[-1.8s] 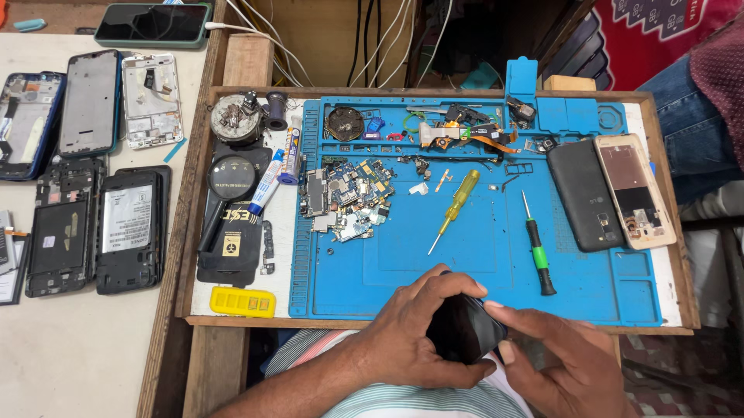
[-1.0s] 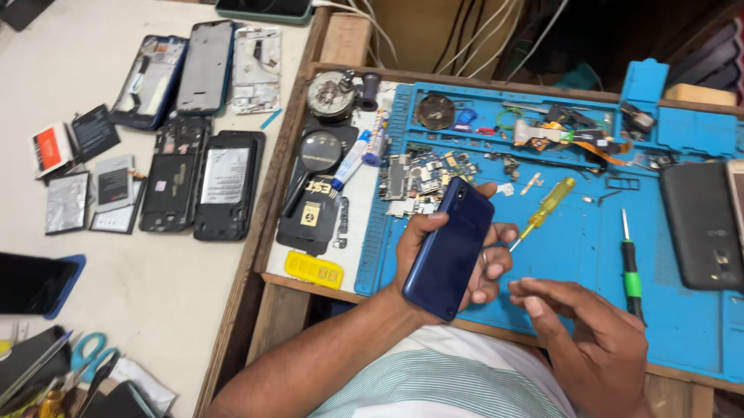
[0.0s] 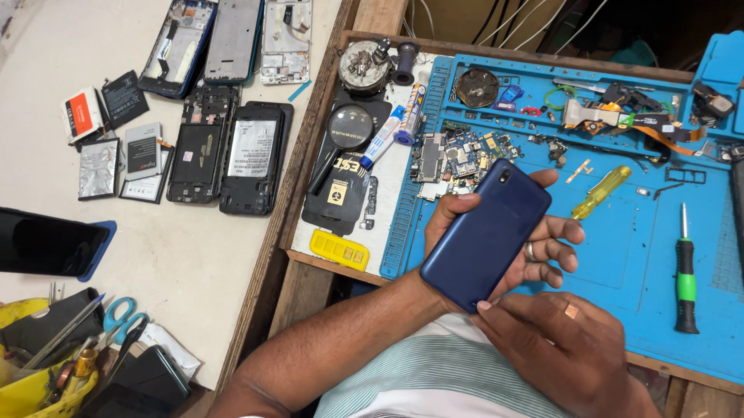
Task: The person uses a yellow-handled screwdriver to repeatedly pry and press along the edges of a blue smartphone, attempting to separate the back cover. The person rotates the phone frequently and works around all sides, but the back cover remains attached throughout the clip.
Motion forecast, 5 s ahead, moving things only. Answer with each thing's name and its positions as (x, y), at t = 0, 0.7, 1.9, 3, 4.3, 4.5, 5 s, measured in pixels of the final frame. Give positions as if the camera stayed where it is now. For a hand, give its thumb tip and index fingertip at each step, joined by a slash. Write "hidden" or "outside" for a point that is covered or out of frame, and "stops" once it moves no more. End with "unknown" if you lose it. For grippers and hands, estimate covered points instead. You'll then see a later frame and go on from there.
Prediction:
blue smartphone: (485, 236) (503, 233) (506, 242) (523, 244) (535, 254) (523, 247) (523, 242)
left hand: (468, 193)/(544, 190) (503, 204)/(519, 176) (547, 244)/(494, 168) (561, 259)/(512, 178) (560, 264)/(529, 186) (551, 247)/(518, 177) (551, 245)/(517, 173)
right hand: (478, 324)/(486, 307) (499, 314)/(525, 293) (539, 313)/(539, 283) (548, 326)/(541, 275) (553, 335)/(554, 287) (550, 340)/(564, 282) (546, 332)/(558, 280)

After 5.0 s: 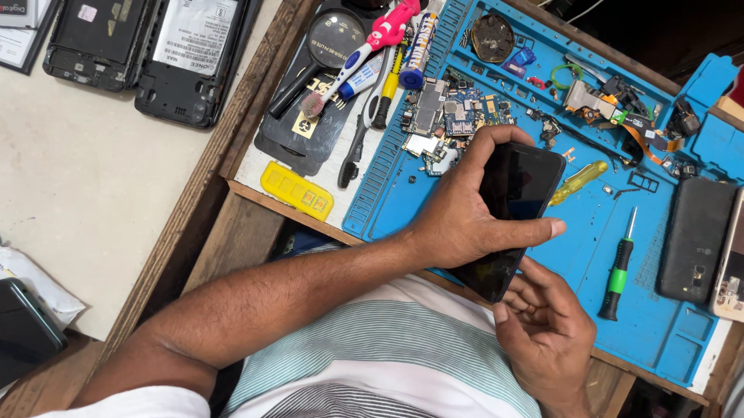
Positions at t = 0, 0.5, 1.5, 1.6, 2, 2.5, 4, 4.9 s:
blue smartphone: (508, 218) (506, 221) (587, 308) (570, 315) (554, 265) (549, 278) (548, 330) (556, 284)
left hand: (555, 233)/(532, 143) (550, 203)/(522, 137) (534, 347)/(544, 275) (559, 373)/(653, 250) (545, 323)/(581, 219) (536, 318)/(565, 239) (505, 318)/(583, 315) (577, 271)/(543, 147)
right hand: (499, 306)/(521, 257) (509, 302)/(546, 241) (723, 331)/(657, 313) (697, 326)/(638, 308) (593, 311)/(599, 274) (583, 332)/(595, 292) (562, 359)/(575, 322) (538, 327)/(580, 315)

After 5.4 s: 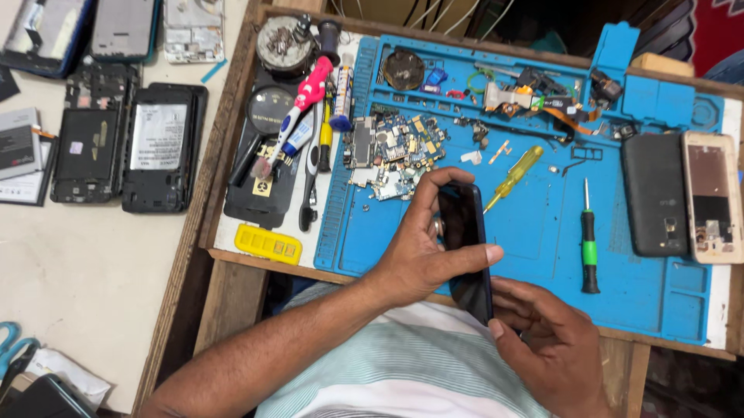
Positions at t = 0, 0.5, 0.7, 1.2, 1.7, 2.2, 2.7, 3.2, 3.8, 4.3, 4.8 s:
blue smartphone: (467, 253) (468, 267) (478, 271) (481, 269) (474, 266) (465, 266) (440, 220) stops
yellow-handled screwdriver: (509, 183) (509, 183) (509, 183) (509, 183) (509, 183) (509, 183) (518, 185) (567, 248) (522, 345) (517, 344) (505, 342)
left hand: (495, 254)/(471, 179) (495, 243)/(483, 196) (510, 260)/(497, 212) (505, 315)/(507, 208) (480, 314)/(494, 199) (474, 304)/(476, 197) (459, 249)/(432, 146) (461, 243)/(425, 145) (466, 243)/(427, 149) stops
right hand: (494, 326)/(498, 280) (478, 343)/(495, 264) (478, 346)/(503, 263) (484, 340)/(508, 257) (483, 328)/(499, 252) (507, 294)/(508, 234) (510, 217)/(521, 203) (562, 283)/(541, 260) (493, 314)/(523, 307) (489, 310)/(510, 315) (483, 309)/(495, 313)

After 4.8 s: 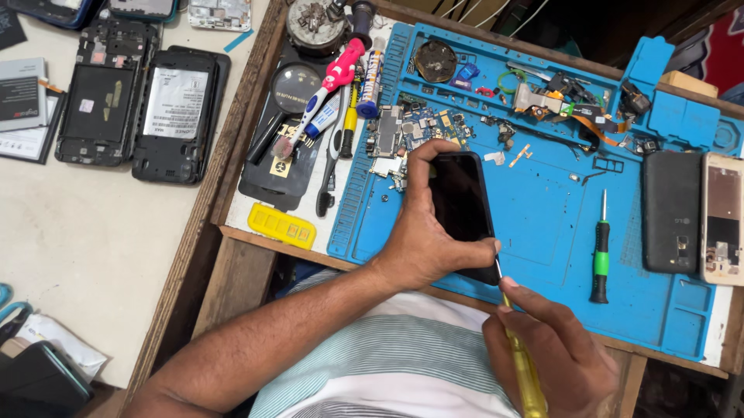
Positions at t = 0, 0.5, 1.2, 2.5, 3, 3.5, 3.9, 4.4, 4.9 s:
blue smartphone: (465, 216) (470, 218) (474, 220) (475, 206) (477, 209) (484, 213) (473, 212) (472, 207) (473, 205)
yellow-handled screwdriver: (518, 348) (587, 308) (550, 348) (535, 331) (593, 300) (601, 280) (533, 363) (582, 313) (526, 347)
left hand: (494, 247)/(456, 151) (511, 235)/(459, 150) (508, 246)/(468, 155) (514, 232)/(464, 147) (514, 236)/(468, 144) (512, 250)/(479, 143) (503, 241)/(466, 143) (500, 235)/(459, 141) (505, 230)/(459, 139)
right hand: (497, 313)/(511, 319) (537, 287)/(547, 290) (507, 312)/(520, 299) (502, 291)/(522, 292) (533, 277)/(543, 278) (532, 274)/(543, 278) (498, 321)/(508, 305) (520, 287)/(528, 289) (503, 318)/(512, 286)

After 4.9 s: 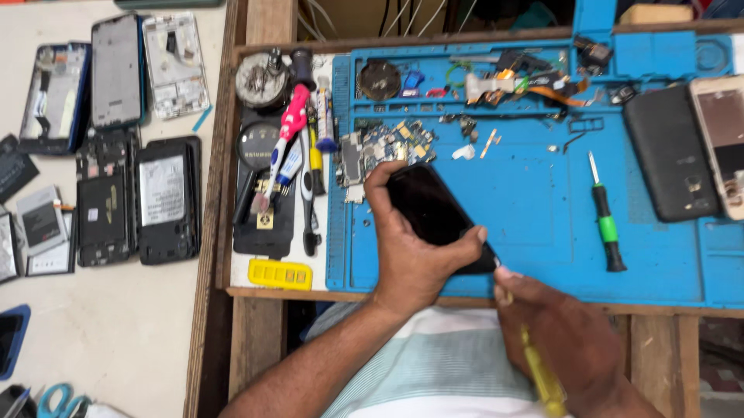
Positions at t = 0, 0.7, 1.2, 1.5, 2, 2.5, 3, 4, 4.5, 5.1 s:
blue smartphone: (441, 217) (442, 218) (436, 220) (438, 225) (472, 247) (488, 300) (447, 285) (458, 292) (467, 289) (470, 296)
yellow-handled screwdriver: (530, 346) (582, 249) (623, 283) (570, 295) (586, 326) (622, 306) (611, 265) (604, 320) (609, 319) (618, 317)
left hand: (480, 232)/(408, 161) (479, 239)/(414, 157) (468, 238)/(403, 159) (466, 243)/(401, 160) (479, 266)/(423, 190) (477, 348)/(493, 296) (471, 303)/(497, 233) (494, 320)/(519, 238) (503, 318)/(513, 229) (501, 324)/(516, 239)
right hand: (507, 318)/(507, 284) (527, 263)/(537, 264) (556, 274)/(561, 269) (514, 285)/(498, 267) (516, 290)/(516, 260) (543, 311)/(523, 286) (560, 253)/(542, 223) (569, 298)/(564, 282) (554, 295)/(551, 281) (572, 291)/(567, 286)

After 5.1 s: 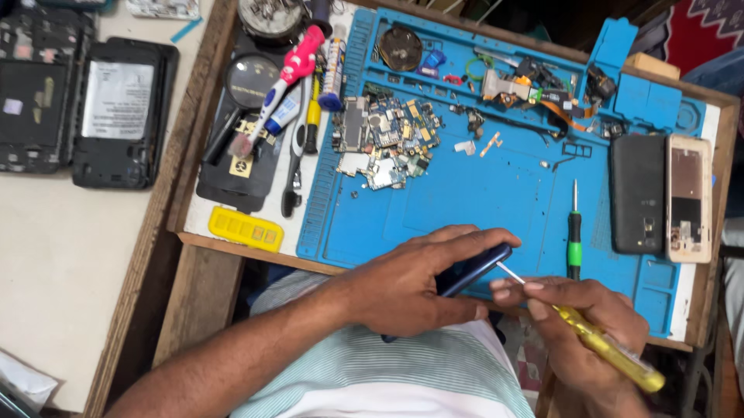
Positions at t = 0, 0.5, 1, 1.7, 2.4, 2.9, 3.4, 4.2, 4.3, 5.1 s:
blue smartphone: (456, 286) (465, 293) (473, 292) (475, 296) (483, 309) (459, 278) (457, 274) stops
yellow-handled screwdriver: (580, 326) (539, 358) (615, 339) (618, 345) (647, 340) (602, 341) (571, 328) (558, 319) (564, 318) (556, 328)
left hand: (481, 318)/(514, 239) (481, 326)/(533, 247) (478, 324)/(530, 252) (476, 333)/(527, 268) (496, 357)/(545, 284) (493, 324)/(523, 232) (493, 321)/(514, 226) (487, 308)/(508, 222) (499, 314)/(508, 226) (485, 291)/(502, 219)
right hand: (543, 296)/(540, 291) (519, 304)/(515, 293) (543, 305)/(542, 300) (551, 322)/(551, 319) (548, 325)/(531, 313) (603, 321)/(564, 297) (550, 296)/(542, 285) (521, 287)/(517, 281) (517, 288)/(523, 282) (523, 286)/(517, 277)

